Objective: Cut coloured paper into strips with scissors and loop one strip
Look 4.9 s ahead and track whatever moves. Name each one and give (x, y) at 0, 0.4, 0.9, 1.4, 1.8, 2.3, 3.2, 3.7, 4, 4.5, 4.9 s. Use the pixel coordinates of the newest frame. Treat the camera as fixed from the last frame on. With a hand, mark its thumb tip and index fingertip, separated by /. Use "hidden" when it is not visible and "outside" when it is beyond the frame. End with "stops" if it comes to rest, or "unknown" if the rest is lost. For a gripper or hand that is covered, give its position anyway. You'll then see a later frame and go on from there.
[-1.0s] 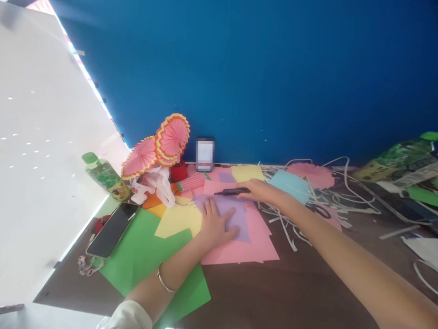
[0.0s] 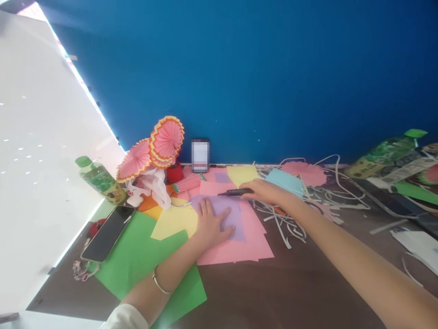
black utility knife: (237, 192) (242, 192) (248, 193) (256, 194) (269, 195) (281, 200) (313, 216) stops
purple paper sheet: hidden hidden hidden hidden hidden (235, 235) (209, 234) (196, 230) (188, 227) stops
pink paper sheet: (214, 188) (214, 188) (214, 188) (214, 188) (214, 188) (214, 188) (233, 198) (242, 194) (230, 205) (231, 203) (224, 198)
right hand: (243, 196)/(241, 194) (246, 196)/(244, 194) (251, 197)/(248, 193) (259, 198)/(258, 196) (272, 197)/(274, 198) unknown

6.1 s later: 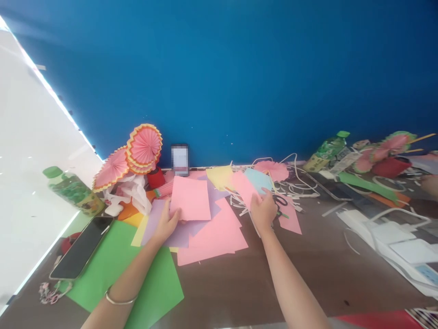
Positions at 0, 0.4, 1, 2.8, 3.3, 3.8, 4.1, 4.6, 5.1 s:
pink paper sheet: (190, 198) (200, 203) (203, 207) (219, 213) stops
pink paper strip: (246, 189) (247, 199) stops
green paper sheet: (144, 285) (144, 285) (137, 285) (125, 222) (176, 223) (183, 215) (198, 208) (206, 201) (226, 187)
green paper sheet: (98, 264) (98, 264) (98, 264) (98, 264) (98, 264) (98, 264) (98, 264) (105, 265) (102, 276)
left hand: (180, 208)/(176, 199) (187, 213)/(183, 201) (153, 238)/(148, 232) (98, 233)/(107, 229) (154, 228)/(156, 235) (154, 223)/(161, 221) (136, 237)/(133, 227) (122, 271)/(115, 252) (112, 244)/(117, 247)
right hand: (257, 195)/(261, 189) (219, 204)/(219, 199) (220, 205)/(221, 207) (194, 236)/(189, 227) (196, 229)/(202, 236) (204, 219)/(208, 226) (215, 210)/(215, 214) (222, 206)/(221, 208) (235, 200)/(234, 203)

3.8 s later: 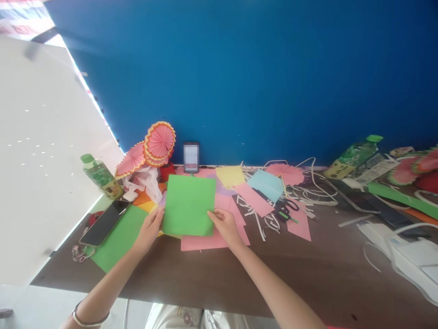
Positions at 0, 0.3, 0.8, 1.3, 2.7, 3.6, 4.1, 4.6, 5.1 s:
purple paper sheet: (163, 201) (163, 201) (163, 201) (163, 201) hidden (146, 229) stops
green paper sheet: (190, 206) (203, 201) (212, 197) (233, 185) (215, 198) (208, 197) (208, 197) (208, 196) (213, 199)
left hand: (163, 209)/(170, 209) (147, 220)/(146, 211) (134, 247)/(129, 231) (128, 221)/(131, 226) unknown
right hand: (208, 211)/(212, 219) (219, 205)/(220, 209) (227, 202)/(226, 204) (241, 198)/(240, 201) (221, 206)/(223, 202) (214, 217)/(214, 209) (218, 215)/(217, 219) (219, 214)/(219, 217) (219, 218)/(221, 223)

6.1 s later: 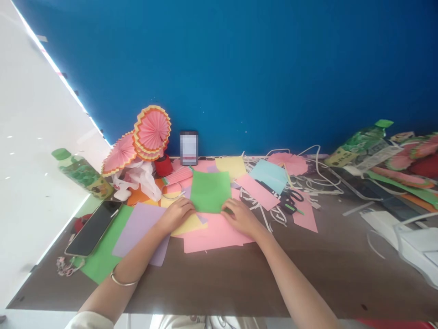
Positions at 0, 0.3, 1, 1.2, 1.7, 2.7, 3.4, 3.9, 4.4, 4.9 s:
left hand: (194, 210)/(195, 212) (197, 212)/(198, 210) (195, 209)/(190, 212) (194, 207)/(189, 211) (194, 206)/(187, 211) (200, 218)/(203, 217) (215, 232)/(210, 210) (214, 236)/(209, 210) (211, 232)/(209, 210) (205, 218)/(207, 211)
right hand: (223, 211)/(222, 214) (221, 209)/(222, 214) (220, 209)/(224, 214) (221, 208)/(227, 213) (220, 207)/(227, 213) (220, 208)/(226, 211) (227, 207)/(222, 207) (212, 226)/(216, 208) (228, 217)/(233, 210) (218, 213)/(213, 216)

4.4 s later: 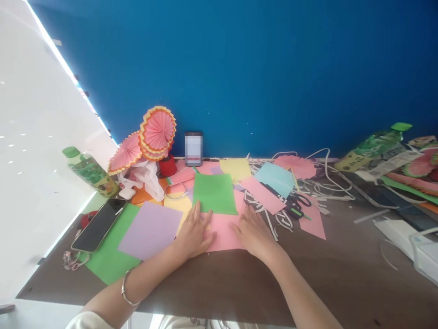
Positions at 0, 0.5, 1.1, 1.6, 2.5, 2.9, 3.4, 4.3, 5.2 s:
left hand: (214, 234)/(212, 211) (208, 219)/(210, 212) (206, 216)/(208, 216) (206, 216)/(209, 216) (200, 211)/(206, 206) (203, 214)/(211, 213) (199, 211)/(207, 212) (198, 209)/(207, 208) (202, 215)/(199, 216)
right hand: (231, 220)/(237, 212) (221, 215)/(216, 218) (219, 214)/(215, 217) (217, 217)/(214, 220) (223, 215)/(218, 215) (218, 215)/(213, 217) (222, 216)/(225, 223) (220, 212)/(218, 207) (228, 211)/(219, 213)

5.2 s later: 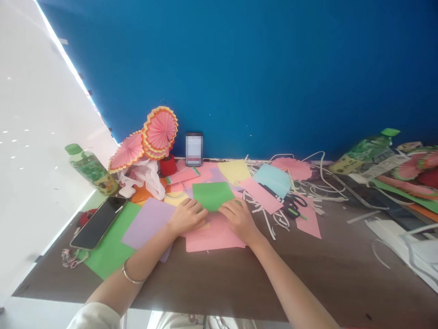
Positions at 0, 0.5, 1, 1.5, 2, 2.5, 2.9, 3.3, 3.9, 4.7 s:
left hand: (202, 214)/(200, 215) (186, 203)/(185, 205) (201, 218)/(202, 218) (199, 211)/(194, 213) (197, 209)/(190, 209) (204, 218)/(208, 217) (205, 226)/(214, 217) (208, 223)/(213, 216) (207, 217)/(208, 219) (208, 217)/(206, 221)
right hand: (228, 209)/(219, 212) (228, 208)/(224, 210) (219, 218)/(216, 223) (221, 213)/(221, 219) (220, 211)/(224, 220) (219, 212)/(223, 217) (228, 212)/(230, 208) (235, 208)/(232, 205) (220, 215)/(219, 220) (219, 216)/(219, 222)

